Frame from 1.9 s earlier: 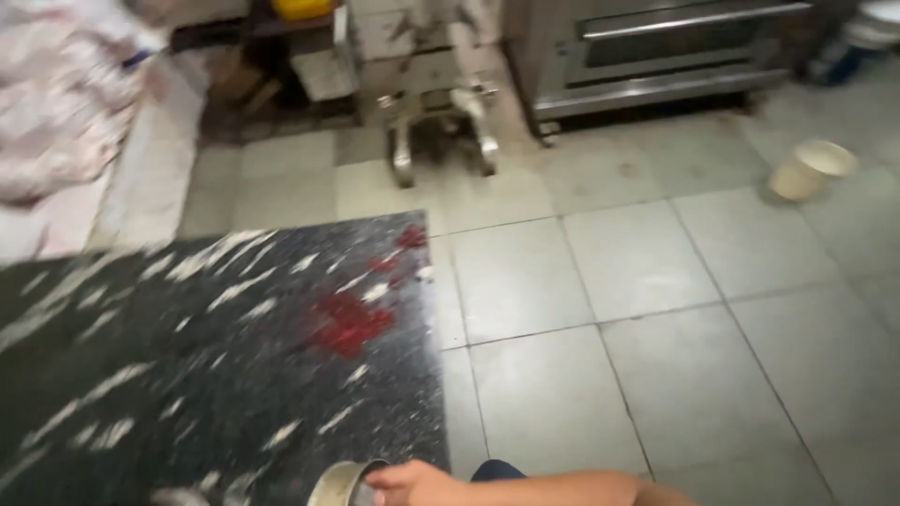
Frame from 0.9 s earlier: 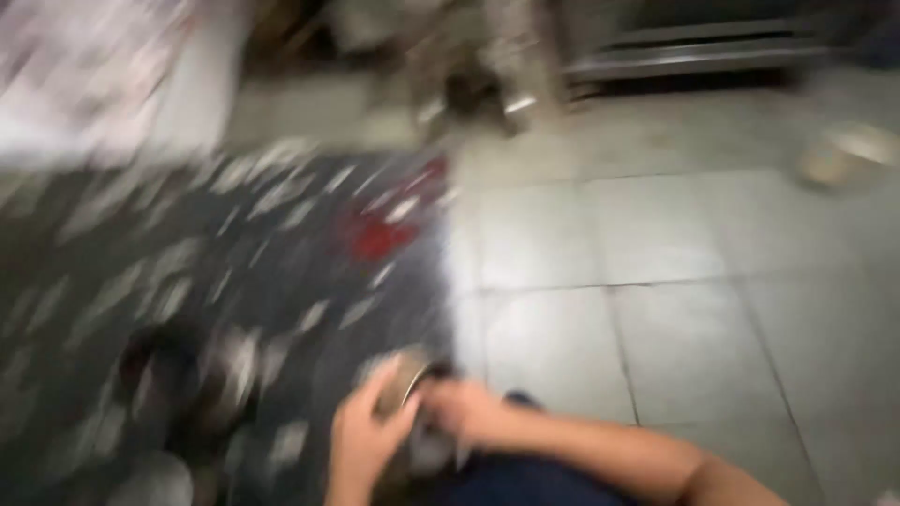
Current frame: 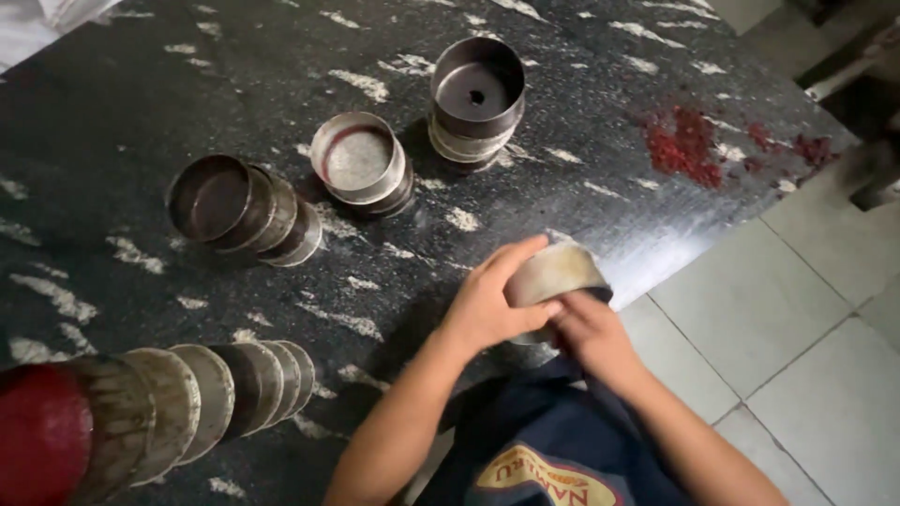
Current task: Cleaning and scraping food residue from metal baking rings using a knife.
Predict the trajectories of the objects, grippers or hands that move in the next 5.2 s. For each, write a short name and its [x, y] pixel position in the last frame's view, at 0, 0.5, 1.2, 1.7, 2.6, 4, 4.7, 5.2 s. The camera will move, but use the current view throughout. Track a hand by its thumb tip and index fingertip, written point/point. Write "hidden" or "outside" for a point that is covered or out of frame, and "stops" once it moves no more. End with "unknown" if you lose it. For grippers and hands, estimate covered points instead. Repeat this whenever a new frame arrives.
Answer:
round metal baking tin with speckled base: [557, 281] [531, 268] [505, 231] [512, 242] [502, 218] outside outside outside
black-handled knife: hidden [564, 327] [531, 303] [580, 272] [528, 263] hidden hidden hidden
left hand: [552, 307]/[544, 248] [521, 302]/[509, 255] [516, 245]/[500, 200] [509, 273]/[490, 229] [497, 260]/[473, 210] [367, 17]/outside outside outside
right hand: [555, 306]/[547, 298] [551, 286]/[539, 283] [552, 341]/[533, 292] [571, 298]/[574, 271] [535, 304]/[527, 266] [423, 447]/[389, 425] [424, 421]/[411, 416] [427, 413]/[412, 409]

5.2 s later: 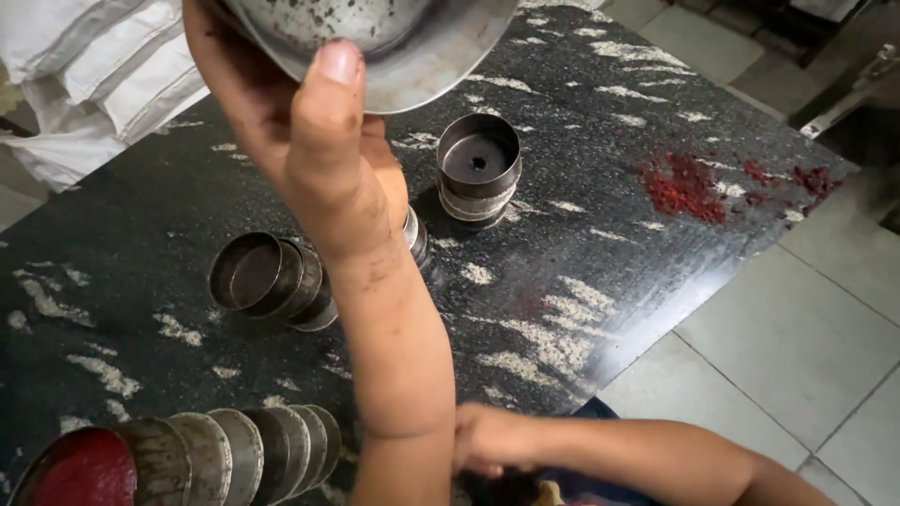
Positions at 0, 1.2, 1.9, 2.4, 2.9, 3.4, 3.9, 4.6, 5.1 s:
round metal baking tin with speckled base: [363, 31] [405, 52] [479, 68] [452, 156] [413, 362] [451, 374] [461, 374] [455, 383] [464, 336]
black-handled knife: hidden [451, 394] [476, 387] [491, 383] [548, 339] [517, 365] [530, 328] [554, 306] [525, 330]
left hand: [339, 78]/outside [399, 86]/[314, 8] [477, 102]/[417, 43] [401, 203]/[383, 155] [387, 339]/[389, 291] [412, 346]/[425, 310] [446, 331]/[468, 312] [462, 321]/[465, 320] [458, 313]/[467, 307]
right hand: [451, 471]/[437, 467] [451, 426]/[436, 418] outside [517, 412]/[513, 393] [545, 373]/[545, 352] [529, 366]/[536, 353] [549, 348]/[556, 342] [574, 317]/[568, 339] [541, 337]/[550, 341]

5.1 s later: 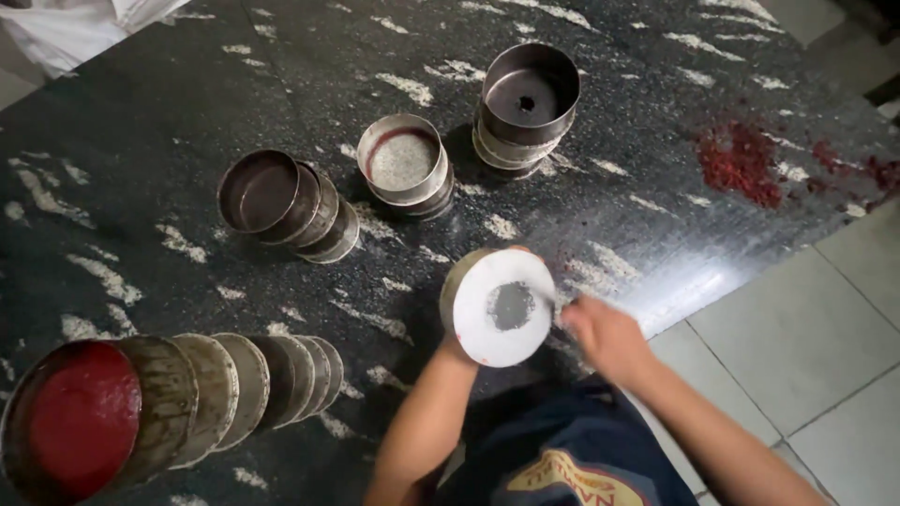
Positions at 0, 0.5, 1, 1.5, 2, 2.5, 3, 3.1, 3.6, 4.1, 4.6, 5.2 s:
round metal baking tin with speckled base: [498, 306] [496, 329] [491, 303] [483, 315] [491, 337] [513, 365] [529, 373] [533, 370] [434, 329] [371, 315] stops
black-handled knife: [554, 302] hidden hidden hidden hidden [556, 294] [565, 308] [572, 312] [599, 327] [546, 359] [672, 224] [590, 253]
left hand: [495, 282]/[504, 276] [498, 273]/[513, 265] [488, 258]/[502, 251] [486, 255]/[496, 249] [508, 286]/[525, 251] [531, 293]/[527, 266] [540, 296]/[542, 264] [523, 298]/[529, 269] [409, 331]/[409, 325] [387, 359]/[384, 353] [393, 411]/[384, 404] [398, 418]/[372, 418]
right hand: [571, 312]/[578, 316] [595, 287]/[595, 295] [573, 308]/[587, 317] [597, 284]/[597, 300] [602, 295]/[601, 314] [575, 310]/[590, 315] [597, 321]/[603, 323] [604, 303]/[615, 314] [609, 339]/[604, 361] [569, 384]/[544, 351] [659, 253]/[666, 231] [595, 293]/[607, 260]

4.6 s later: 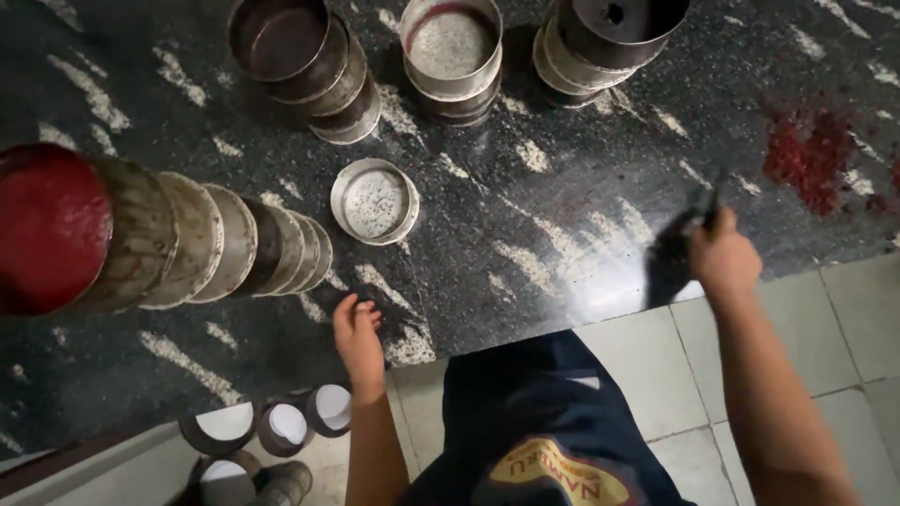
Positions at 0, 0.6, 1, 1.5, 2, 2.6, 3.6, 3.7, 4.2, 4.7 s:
black-handled knife: [714, 204] [615, 208] [463, 293] [725, 166] [408, 318] [487, 247] [470, 302] [405, 337] [635, 268] [648, 257]
left hand: [362, 305]/[355, 295] [367, 313]/[340, 305] [371, 314]/[346, 307] [369, 307]/[343, 301] [314, 341]/[316, 327] [284, 418]/[292, 403] [275, 387]/[283, 374] [279, 382]/[287, 367] [294, 377]/[301, 364] [393, 315]/[394, 304]
right hand: [687, 230]/[703, 210] [605, 251]/[630, 221] [498, 315]/[484, 273] [698, 180]/[722, 167] [434, 344]/[421, 309] [488, 284]/[504, 248] [479, 326]/[488, 300] [439, 373]/[428, 340] [616, 303]/[639, 277] [644, 302]/[654, 265]

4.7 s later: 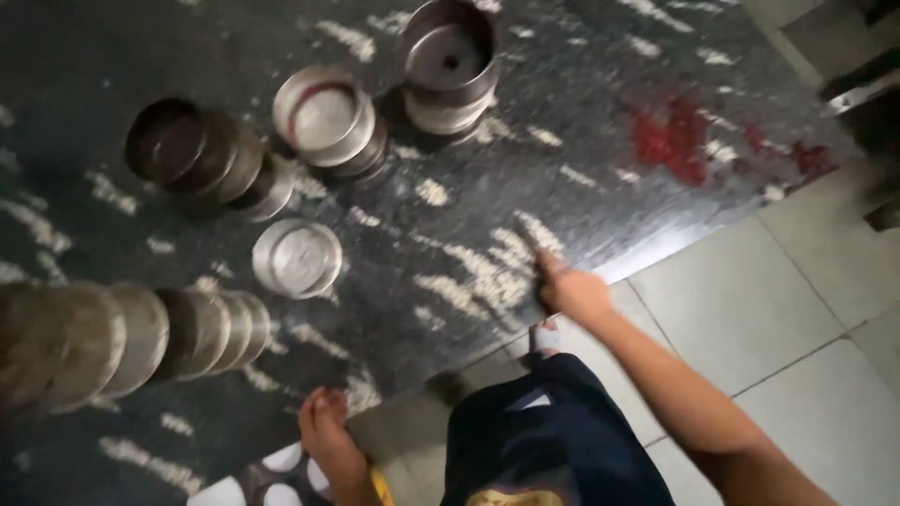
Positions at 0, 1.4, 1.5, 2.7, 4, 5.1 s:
black-handled knife: [534, 246] [737, 164] [729, 166] hidden [469, 298] [555, 230]
round metal baking tin with red residue ring: [321, 114] [321, 114] [321, 114] [321, 114] [314, 242] [358, 288]
left hand: [323, 398]/[323, 386] [407, 284]/[406, 279] [410, 283]/[409, 278] [424, 215]/[479, 184] [283, 278]/[295, 276] [328, 319]/[319, 311]
right hand: [549, 286]/[543, 250] [740, 189]/[740, 173] [735, 182]/[735, 179] [504, 299]/[517, 287] [484, 299]/[471, 279] [570, 252]/[563, 230]

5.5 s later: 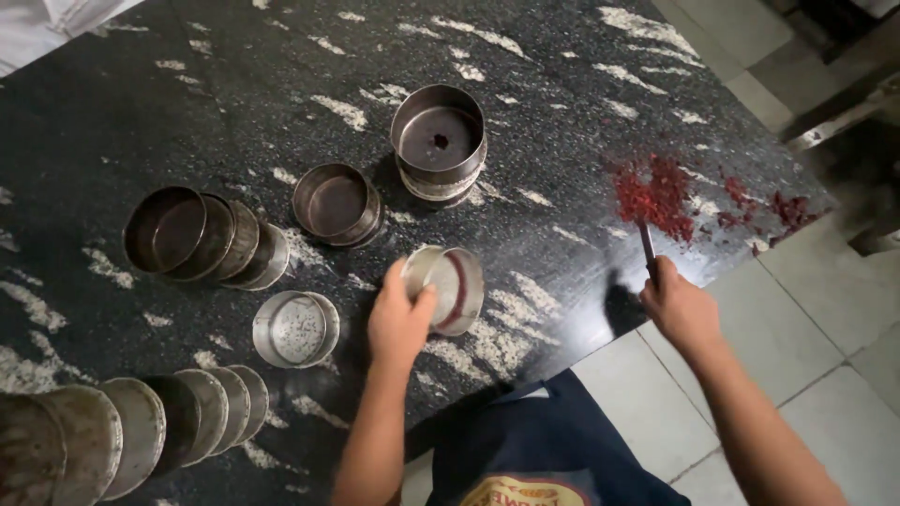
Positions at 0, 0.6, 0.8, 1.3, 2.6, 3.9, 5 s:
black-handled knife: [648, 253] [540, 258] [509, 259] hidden hidden hidden hidden
round metal baking tin with red residue ring: [443, 291] [488, 260] [483, 265] [479, 267] [474, 271] [462, 280] [454, 280]
left hand: [430, 287]/[405, 260] [500, 253]/[496, 226] [492, 257]/[490, 231] [490, 257]/[487, 231] [476, 267]/[471, 235] [470, 275]/[454, 246] [463, 279]/[443, 255]
right hand: [647, 287]/[654, 268] [504, 294]/[512, 294] [503, 296]/[519, 291] [499, 310]/[501, 306] [489, 309]/[504, 320] [489, 314]/[495, 315] [483, 325]/[488, 331]

